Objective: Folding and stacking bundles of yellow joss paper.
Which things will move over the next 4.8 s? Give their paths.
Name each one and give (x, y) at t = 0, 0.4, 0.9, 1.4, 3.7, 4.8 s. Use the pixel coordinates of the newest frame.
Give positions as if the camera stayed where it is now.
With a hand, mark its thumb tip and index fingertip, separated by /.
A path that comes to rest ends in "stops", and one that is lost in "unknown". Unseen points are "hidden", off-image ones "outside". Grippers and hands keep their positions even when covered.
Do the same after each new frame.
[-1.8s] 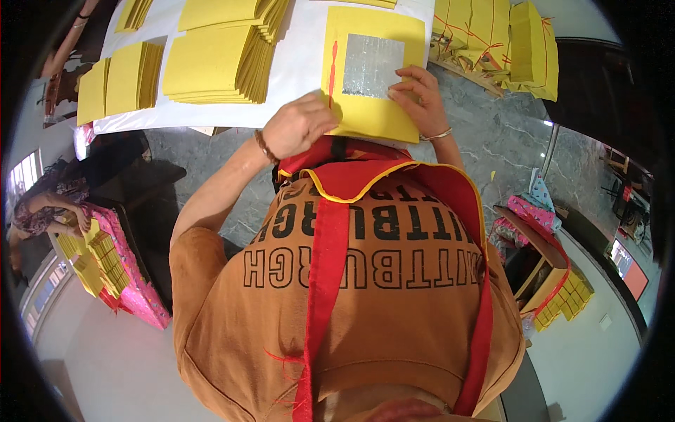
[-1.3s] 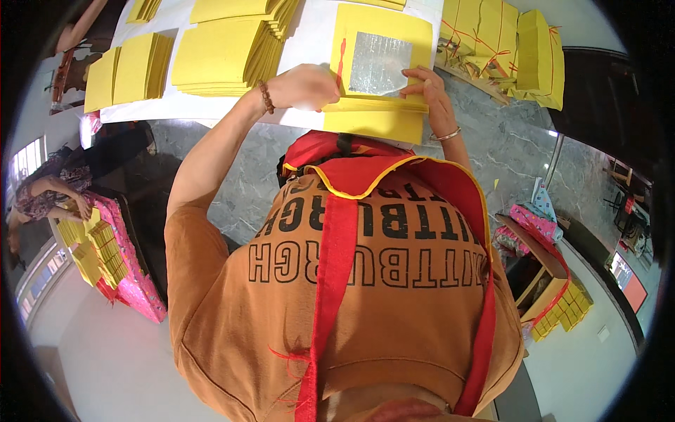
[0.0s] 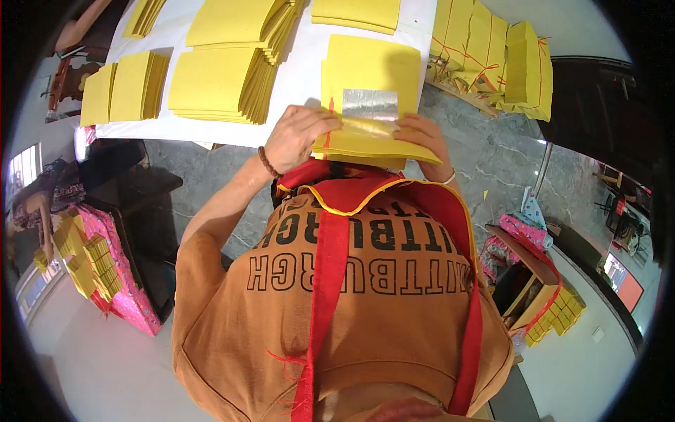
bundle of yellow joss paper: (370, 118) (368, 100) (368, 101) (369, 100) outside outside
left hand: (321, 132)/(340, 124) (325, 115)/(326, 113) (326, 110)/(313, 82) (326, 106)/(321, 85) (341, 7)/outside (333, 18)/outside
right hand: (404, 145)/(396, 135) (393, 117)/(401, 101) (395, 118)/(407, 96) (396, 115)/(408, 96) (385, 120)/(397, 95) (379, 124)/(382, 105)

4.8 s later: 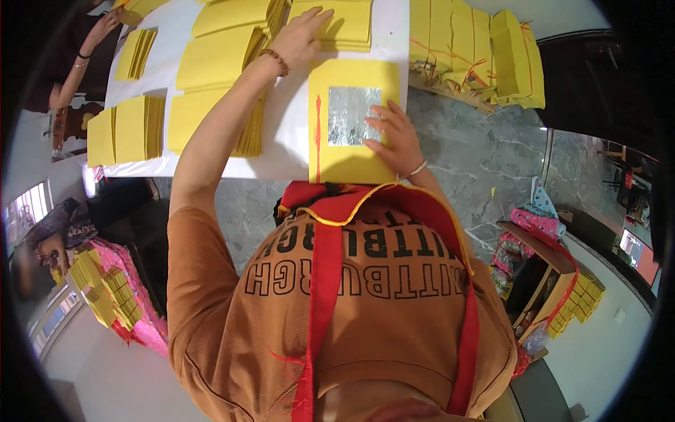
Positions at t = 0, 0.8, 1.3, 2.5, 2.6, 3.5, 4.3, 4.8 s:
bundle of yellow joss paper: (354, 119) (355, 115) (355, 112) (356, 139) (355, 137) (353, 123) stops
left hand: (310, 44)/(329, 16) (321, 158)/(321, 156) (320, 151)/(322, 155) (316, 160)/(319, 151) (316, 155)/(318, 148) (314, 121)/(310, 123) (360, 138)/(365, 111) (339, 165)/(341, 126)
right hand: (368, 142)/(368, 123) (387, 126)/(374, 124) (398, 123)/(375, 124) (379, 168)/(376, 155) (379, 161)/(378, 151) (377, 132)/(388, 113) (339, 152)/(344, 119) (335, 149)/(341, 116)

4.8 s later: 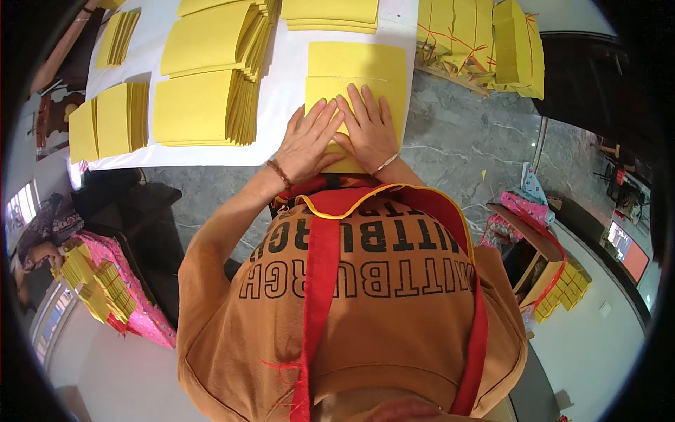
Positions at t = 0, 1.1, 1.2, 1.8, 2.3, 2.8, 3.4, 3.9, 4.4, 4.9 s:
bundle of yellow joss paper: (354, 109) outside outside (330, 1) outside (330, 9) stops
bundle of yellow joss paper: hidden (357, 104) (357, 104) (357, 104) (357, 104) (357, 104) (357, 103) (357, 101) (362, 105) (360, 119)
left hand: (337, 152)/(342, 112) outside (324, 3)/outside (315, 18)/outside (316, 28)/outside (315, 127)/(325, 105) (319, 145)/(318, 144) (318, 132)/(322, 136) (317, 120)/(319, 107) (315, 133)/(317, 123)
right hand: (334, 136)/(341, 101) (422, 108)/(409, 98) (418, 111)/(407, 100) (408, 115)/(403, 104) (371, 135)/(371, 117) (369, 134)/(370, 119) (403, 115)/(378, 120) (380, 136)/(375, 123) (394, 124)/(388, 114) (384, 143)/(380, 133)

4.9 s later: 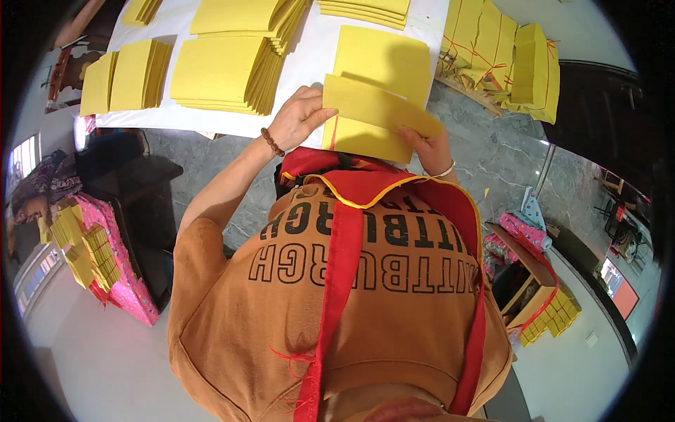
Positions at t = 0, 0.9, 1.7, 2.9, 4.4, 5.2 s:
bundle of yellow joss paper: (380, 105) (384, 86) (381, 88) (379, 86) outside outside
left hand: (332, 113)/(336, 104) (341, 79)/(326, 88) (390, 95)/(397, 72) (360, 115)/(375, 79) unknown
right hand: (399, 134)/(396, 125) (406, 105)/(413, 89) (405, 103)/(412, 87) (396, 107)/(410, 77) (382, 12)/outside (383, 82)/(377, 72)

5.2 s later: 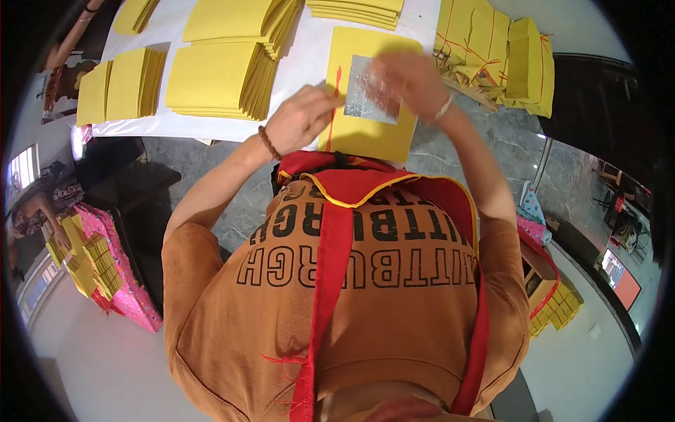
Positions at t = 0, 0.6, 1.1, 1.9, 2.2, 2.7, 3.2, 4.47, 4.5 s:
bundle of yellow joss paper: (371, 93) (375, 88) (376, 85) (377, 85) (371, 110) (366, 116) (363, 118) stops
left hand: (323, 122)/(343, 99) (328, 130)/(327, 126) (329, 119)/(331, 124) (323, 103)/(350, 90) (323, 133)/(341, 116) (322, 141)/(337, 124) (319, 145)/(333, 129) stops
right hand: (378, 84)/(372, 74) (393, 102)/(379, 108) (424, 94)/(387, 104) (405, 124)/(390, 114) (399, 148)/(385, 139) (397, 138)/(387, 118) (407, 110)/(412, 80) (407, 84)/(406, 78) (408, 84)/(407, 77)

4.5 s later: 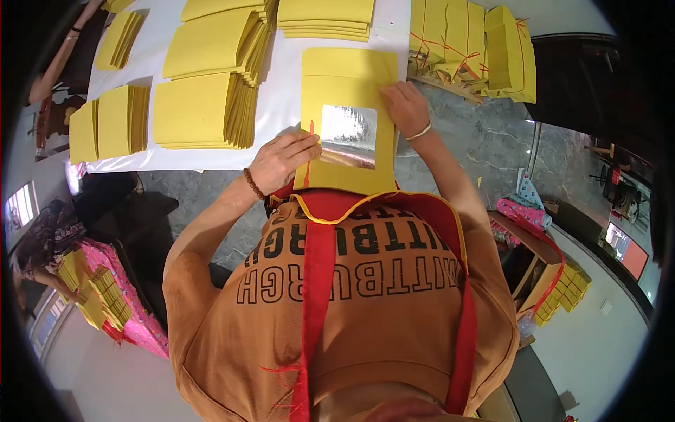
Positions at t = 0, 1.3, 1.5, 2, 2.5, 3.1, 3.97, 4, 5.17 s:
right hand: (386, 93)/(384, 87) (395, 112)/(385, 98) (399, 98)/(400, 87) (386, 95)/(394, 80) (364, 75)/(368, 63) (379, 82)/(378, 66) (389, 79)/(388, 72) (388, 76)/(387, 69) (382, 84)/(382, 70)

